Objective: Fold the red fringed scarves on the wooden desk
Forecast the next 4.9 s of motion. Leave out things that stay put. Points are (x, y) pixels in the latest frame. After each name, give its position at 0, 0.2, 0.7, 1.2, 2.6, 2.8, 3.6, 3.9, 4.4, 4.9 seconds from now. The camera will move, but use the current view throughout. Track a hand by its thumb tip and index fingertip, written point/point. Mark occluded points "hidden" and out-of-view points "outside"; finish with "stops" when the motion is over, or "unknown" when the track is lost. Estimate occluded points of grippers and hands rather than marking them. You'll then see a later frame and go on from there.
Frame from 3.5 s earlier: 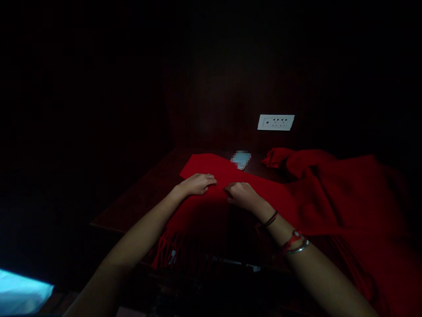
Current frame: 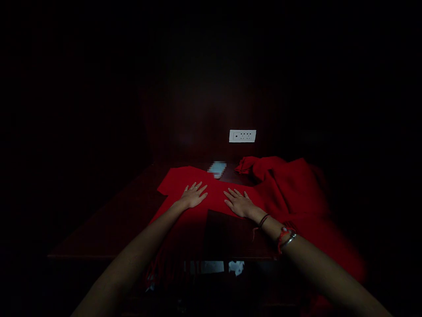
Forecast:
red fringed scarf: (215, 195) (218, 196) (220, 199) (221, 193) (223, 195) (215, 195) (204, 191) (203, 192) (204, 194) (207, 193)
left hand: (207, 194)/(206, 186) (209, 192)/(208, 185) (227, 193)/(223, 184) (225, 210)/(232, 208) (218, 212)/(230, 209) (199, 187)/(197, 183) (195, 195)/(190, 184) unknown
right hand: (225, 200)/(224, 193) (262, 189)/(258, 176) (269, 184)/(264, 175) (263, 219)/(258, 216) (268, 228)/(260, 228) (244, 202)/(239, 201) (203, 189)/(211, 183) (202, 196)/(203, 188) (212, 207)/(211, 202) (217, 202)/(216, 205)

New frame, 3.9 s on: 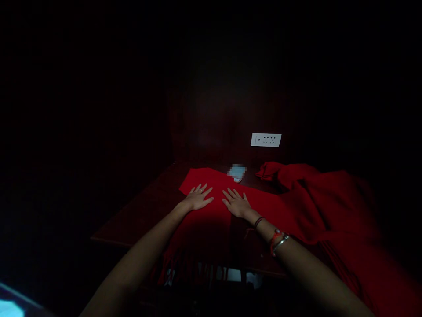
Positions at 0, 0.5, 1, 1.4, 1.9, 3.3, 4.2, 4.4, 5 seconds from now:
red fringed scarf: (223, 195) (226, 198) (228, 197) (228, 196) (226, 196) (224, 196) (228, 199) (238, 204) (240, 206)
right hand: (223, 200)/(223, 191) (234, 213)/(233, 207) (239, 208)/(237, 210) (235, 212)/(232, 212) (233, 211)/(232, 214) (224, 221)/(215, 210) (244, 212)/(239, 200) (297, 187)/(302, 168) (266, 230)/(258, 220)

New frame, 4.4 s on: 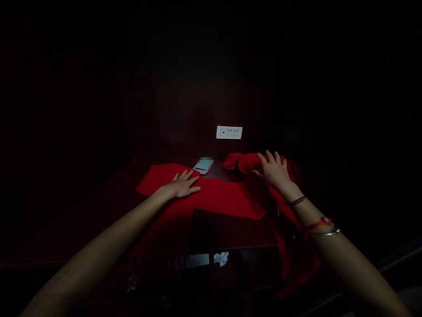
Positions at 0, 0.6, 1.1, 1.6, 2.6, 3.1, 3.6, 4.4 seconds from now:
red fringed scarf: (203, 194) (205, 195) (205, 192) (201, 190) (192, 186) (195, 187) (194, 187) (200, 190)
left hand: (200, 189)/(197, 178) (199, 192)/(198, 182) (237, 213)/(243, 207) (240, 196)/(240, 195) (223, 181)/(226, 179) (219, 193)/(222, 192) (217, 192)/(222, 190) (224, 205)/(228, 207)
right hand: (251, 172)/(256, 156) (226, 213)/(220, 205) (262, 206)/(258, 202) (261, 196)/(259, 195) (274, 172)/(268, 157) (289, 150)/(287, 150) unknown

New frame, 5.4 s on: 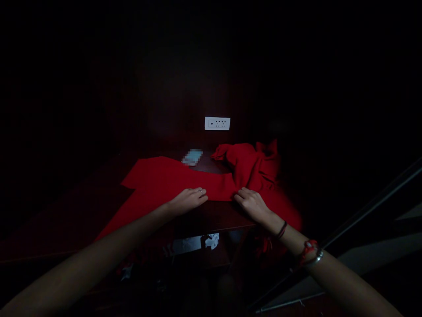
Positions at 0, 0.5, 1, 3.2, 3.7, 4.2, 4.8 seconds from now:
red fringed scarf: (188, 181) (187, 181) (188, 181) (177, 185) (205, 177) (235, 169) (256, 159)
left hand: (200, 200)/(204, 201) (198, 199)/(199, 201) (202, 203)/(201, 204) (166, 180)/(164, 174) (168, 181)/(163, 174) (164, 165)/(162, 161) (227, 182)/(219, 170)
right hand: (238, 200)/(237, 201) (234, 203)/(233, 204) (222, 207)/(220, 207) (181, 176)/(182, 172) unknown

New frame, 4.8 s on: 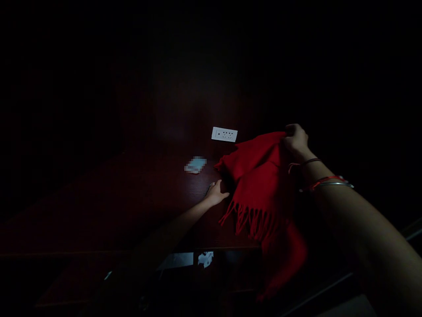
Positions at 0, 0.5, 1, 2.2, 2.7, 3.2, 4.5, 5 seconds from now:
red fringed scarf: (260, 174) (269, 178) (217, 138) (158, 188) (186, 189) (178, 194) (173, 188) (170, 196)
left hand: (229, 195)/(222, 181) (247, 187)/(246, 185) (166, 108)/(169, 107) (128, 174)/(102, 157) unknown
right hand: (285, 140)/(287, 130) (300, 146)/(301, 138) (259, 124)/(265, 114) (187, 171)/(190, 163) (215, 179)/(218, 172) (214, 174)/(216, 165) (231, 174)/(232, 166) (219, 194)/(219, 182)

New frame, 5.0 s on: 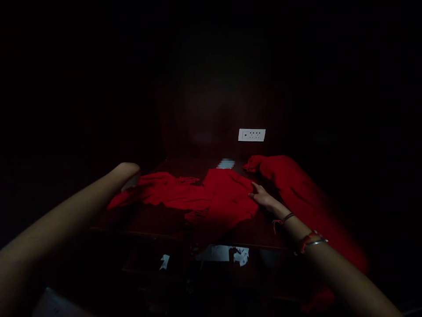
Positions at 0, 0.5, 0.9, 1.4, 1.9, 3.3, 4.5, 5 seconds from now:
red fringed scarf: (204, 195) (212, 197) (215, 189) (213, 192) (212, 193) (211, 193) (217, 189) (223, 192)
right hand: (250, 194)/(250, 183) (243, 181)/(245, 179) (245, 172)/(246, 167) (230, 180)/(230, 170) (225, 162)/(223, 155) (226, 168)/(225, 162) (241, 203)/(241, 197) (249, 201)/(253, 193)

